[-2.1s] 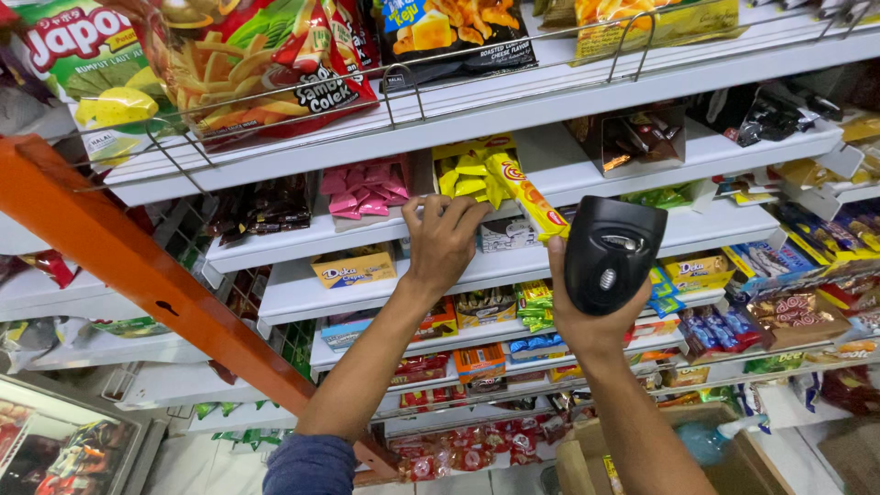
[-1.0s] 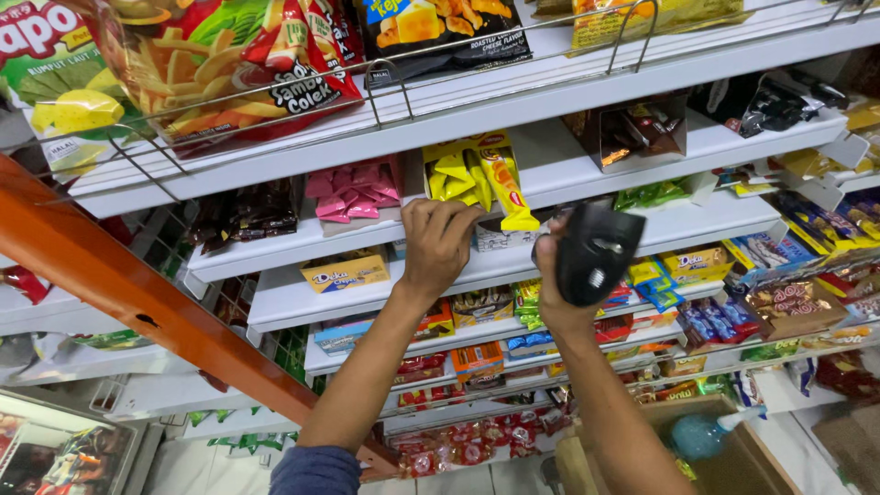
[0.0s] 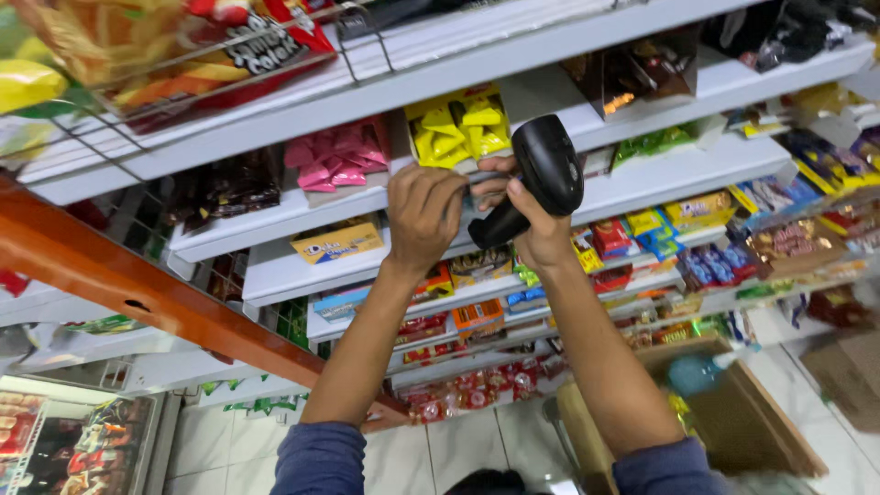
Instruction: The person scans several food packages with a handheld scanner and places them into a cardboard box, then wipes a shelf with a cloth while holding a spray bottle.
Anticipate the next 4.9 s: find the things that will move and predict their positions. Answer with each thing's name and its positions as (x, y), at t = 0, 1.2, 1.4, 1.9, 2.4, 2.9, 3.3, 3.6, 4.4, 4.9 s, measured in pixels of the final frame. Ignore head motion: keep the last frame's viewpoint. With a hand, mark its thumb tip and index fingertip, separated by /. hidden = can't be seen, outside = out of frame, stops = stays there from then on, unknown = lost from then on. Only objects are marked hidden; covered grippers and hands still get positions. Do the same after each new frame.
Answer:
black handheld barcode scanner: (545, 168) outside outside outside outside outside outside outside (656, 433) (612, 425)
green and white checked cloth: hidden outside outside outside outside outside outside outside (612, 408) (558, 412)
black and white Chocolatos stick: hidden hidden hidden hidden (602, 461) (635, 480) (659, 485) (660, 462) (591, 401) (567, 367)
black and white Chocolatos stick: hidden hidden hidden hidden (594, 463) (628, 458) (639, 477) (644, 444) (564, 390) (543, 370)
left hand: (459, 185)/(463, 178) (609, 471)/(607, 468) (599, 474)/(595, 472) (588, 475)/(581, 473) (603, 470)/(596, 470) (643, 472)/(639, 481) outside/(654, 488) (660, 472)/(657, 469) (584, 415)/(583, 401) (559, 381)/(564, 380)
right hand: (510, 183)/(502, 161) outside/(669, 494) outside outside outside outside outside outside (610, 421)/(630, 418) (575, 424)/(588, 408)

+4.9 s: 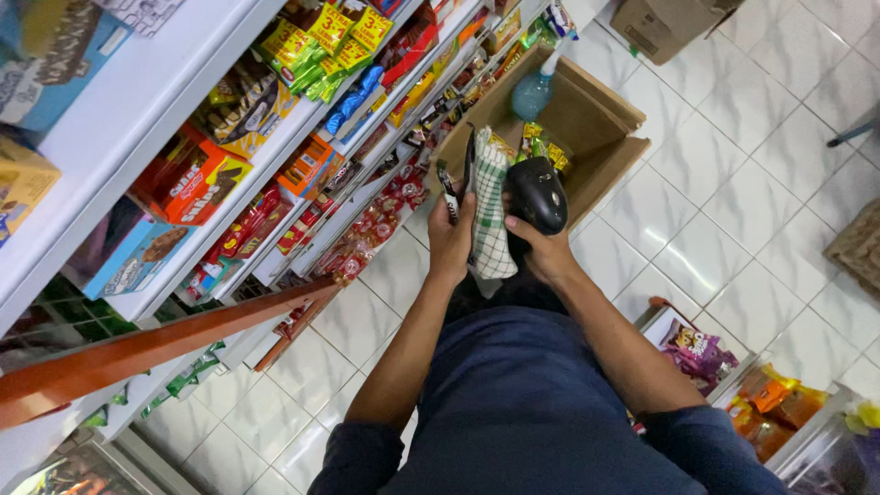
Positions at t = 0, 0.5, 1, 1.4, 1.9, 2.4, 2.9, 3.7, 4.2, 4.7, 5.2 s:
black handheld barcode scanner: (538, 195) (578, 236) (681, 223) (633, 238) (666, 225) (602, 212) (581, 216) (606, 238) (641, 199) (576, 158) (560, 126)
green and white checked cloth: (490, 209) (524, 211) (630, 208) (617, 200) (613, 225) (576, 190) (587, 196) (615, 198) (637, 170) (599, 215) (599, 215)
black and white Chocolatos stick: (467, 172) (497, 188) (593, 196) (575, 195) (565, 181) (542, 214) (536, 221) (559, 235) (559, 220) (497, 193) (459, 203)
black and white Chocolatos stick: (448, 193) (484, 194) (573, 203) (559, 203) (555, 187) (525, 174) (518, 177) (551, 196) (543, 194) (519, 203) (483, 178)
left hand: (469, 194)/(473, 184) (497, 195)/(510, 198) (594, 216)/(584, 198) (586, 211)/(574, 210) (566, 201)/(570, 202) (551, 199)/(548, 184) (538, 190)/(544, 194) (568, 216)/(564, 214) (564, 218)/(563, 205) (521, 222)/(519, 187) (485, 209)/(482, 169)
right hand: (506, 222)/(510, 194) (548, 263)/(554, 243) (658, 229)/(676, 220) (619, 246)/(633, 237) (623, 244)/(634, 225) (571, 232)/(579, 212) (558, 242)/(564, 223) (593, 256)/(602, 243) (601, 214)/(609, 199) (535, 186)/(547, 164) (527, 169)/(531, 148)

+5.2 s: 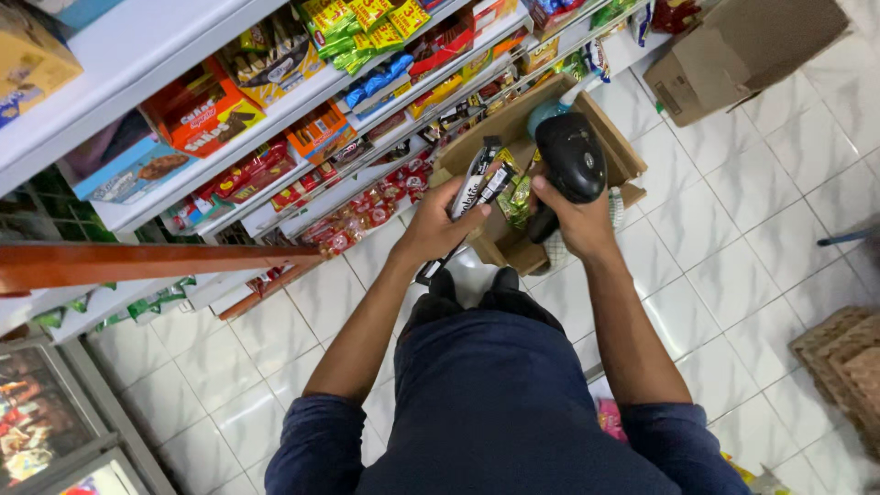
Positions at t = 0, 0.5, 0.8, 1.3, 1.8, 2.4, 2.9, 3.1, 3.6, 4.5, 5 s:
black handheld barcode scanner: (571, 158) (578, 206) (614, 163) (602, 150) (570, 152) (525, 159) (501, 160) (487, 139) (495, 120) (655, 110) (743, 11)
black and white Chocolatos stick: (465, 203) (516, 211) (562, 219) (569, 260) (549, 243) (457, 221) (406, 218) (414, 222) (408, 209) (551, 61) outside
black and white Chocolatos stick: (492, 187) (521, 194) (556, 197) (559, 209) (536, 219) (470, 200) (437, 197) (446, 199) (443, 187) (500, 65) outside
left hand: (486, 215)/(493, 178) (519, 216)/(514, 189) (552, 219)/(551, 180) (559, 234)/(552, 211) (551, 233)/(532, 192) (485, 206)/(470, 167) (452, 206)/(434, 166) (460, 206)/(443, 167) (449, 210)/(442, 175) (497, 95)/(539, 74) outside
right hand: (533, 189)/(541, 172) (569, 250)/(573, 228) (579, 203)/(591, 169) (572, 189)/(573, 163) (543, 190)/(549, 165) (511, 199)/(513, 182) (490, 204)/(489, 180) (466, 185)/(461, 154) (465, 157)/(469, 134) (588, 126)/(611, 102) (669, 2)/outside

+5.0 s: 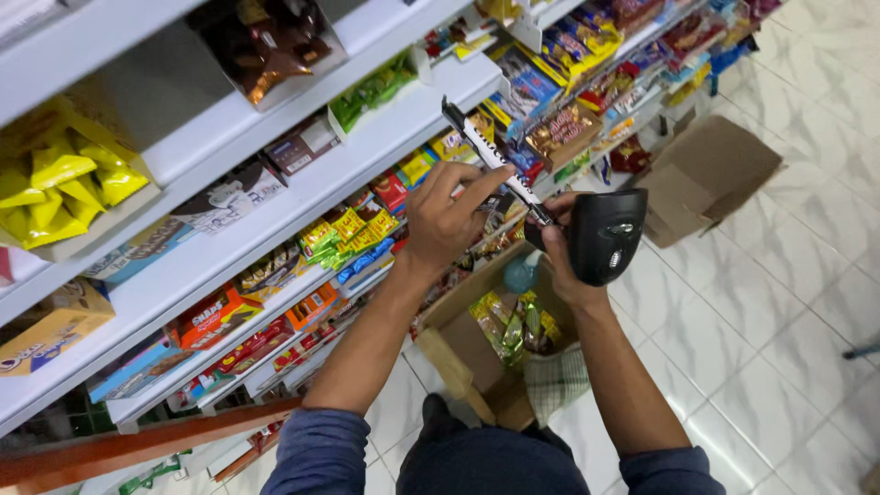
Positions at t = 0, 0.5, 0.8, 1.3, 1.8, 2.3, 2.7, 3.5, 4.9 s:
black handheld barcode scanner: (605, 235) (606, 34) outside (604, 14) (594, 38) (625, 44) (605, 28) (573, 67) (598, 347)
green and white checked cloth: (555, 381) (555, 381) (555, 381) (555, 381) (555, 381) (555, 381) (555, 381) (555, 381) (576, 346)
black and white Chocolatos stick: (495, 158) outside outside outside outside outside outside hidden hidden
black and white Chocolatos stick: (442, 186) (484, 78) (507, 60) (469, 45) (509, 70) outside outside outside hidden
left hand: (476, 196)/(507, 166) (504, 73)/(518, 12) (529, 57)/(528, 6) (503, 45)/outside (519, 70)/(520, 47) (532, 51)/(565, 7) (532, 27)/outside (512, 87)/(515, 58) (540, 345)/(535, 341)
right hand: (546, 228)/(557, 209) (549, 40)/(571, 12) outside (550, 12)/outside (551, 57)/(551, 42) (576, 65)/(570, 33) (553, 47)/(567, 18) (534, 92)/(529, 75) (583, 354)/(579, 357)

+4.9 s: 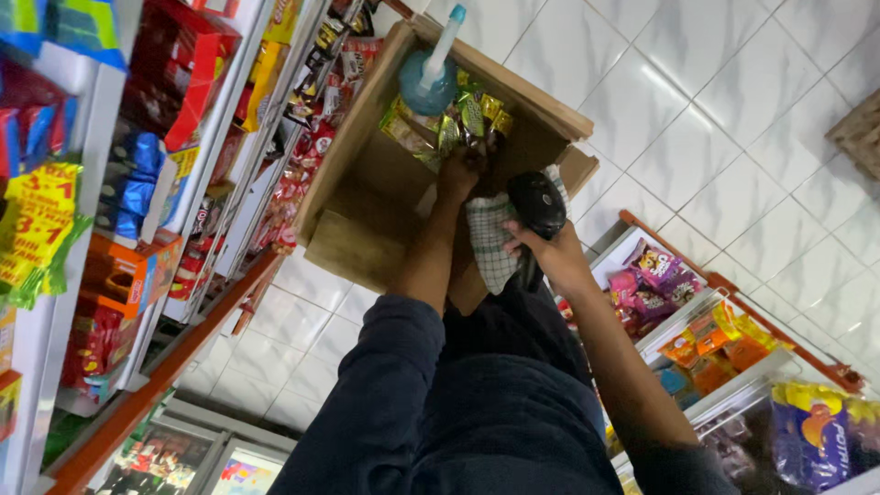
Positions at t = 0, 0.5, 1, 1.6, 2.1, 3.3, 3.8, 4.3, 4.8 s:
black handheld barcode scanner: (536, 206) (540, 213) (538, 214) (549, 222) (535, 238) (423, 405) (430, 374) (361, 443) (366, 407)
green and white checked cloth: (498, 234) (493, 247) (490, 245) (488, 239) (484, 243) (386, 349) (388, 337) (350, 370) (339, 356)
green Sari Gandum biscuit packet: (451, 131) (470, 131) (461, 143) (446, 152) (434, 202) (344, 324) (304, 350) (325, 374) (307, 335)
green Sari Gandum biscuit packet: (472, 117) (490, 132) (483, 136) (470, 154) (463, 190) (375, 302) (337, 332) (339, 353) (335, 305)
left hand: (479, 159)/(472, 152) (469, 144)/(467, 143) (479, 165)/(479, 156) (470, 175)/(468, 155) (443, 229)/(444, 208) (365, 351)/(360, 326) (317, 372)/(315, 335) (331, 391)/(347, 356) (295, 343)/(344, 316)
right hand: (512, 230)/(511, 224) (518, 233)/(516, 222) (515, 231)/(513, 224) (520, 242)/(521, 232) (508, 262)/(532, 242) (375, 399)/(410, 387) (386, 373)/(402, 365) (330, 436)/(350, 428) (343, 412)/(350, 393)

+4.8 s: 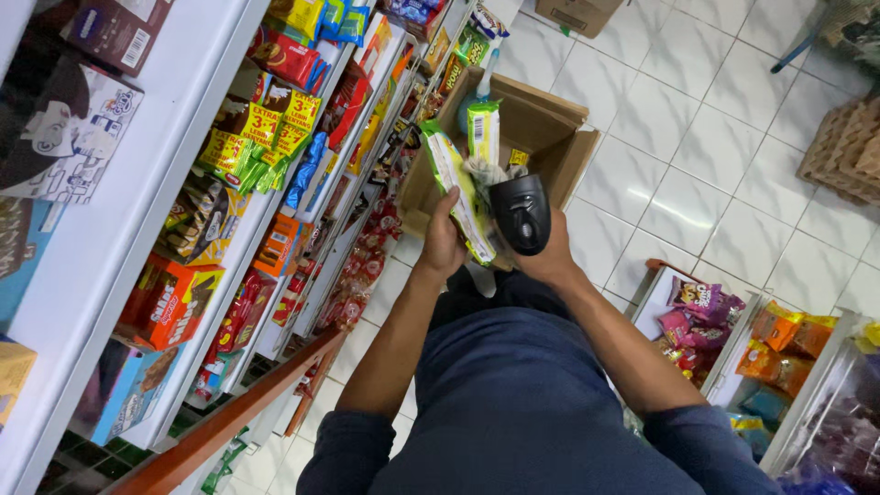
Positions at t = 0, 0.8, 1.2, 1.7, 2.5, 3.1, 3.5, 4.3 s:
black handheld barcode scanner: (520, 213) (493, 218) (607, 151) (650, 137) (570, 177) (554, 196) (632, 185) (589, 198)
green and white checked cloth: (491, 186) (492, 256) (531, 201) (559, 200) (529, 212) (536, 228) (543, 192) (562, 160)
green Sari Gandum biscuit packet: (458, 193) (434, 175) (425, 182) (405, 174) (468, 206) (497, 229) (504, 214) (499, 193)
green Sari Gandum biscuit packet: (484, 151) (460, 151) (445, 170) (426, 171) (486, 204) (507, 231) (513, 223) (511, 189)
left hand: (454, 188)/(484, 179) (425, 171)/(458, 153) (441, 182)/(444, 163) (419, 167)/(428, 143) (462, 195)/(470, 187) (515, 231)/(506, 212) (521, 211)/(514, 201) (514, 178)/(506, 176)
right hand: (499, 229)/(507, 200) (489, 247)/(486, 210) (564, 180)/(577, 152) (614, 167)/(612, 147) (533, 206)/(546, 167) (534, 223)/(542, 201) (596, 202)/(603, 179) (584, 212)/(595, 197)

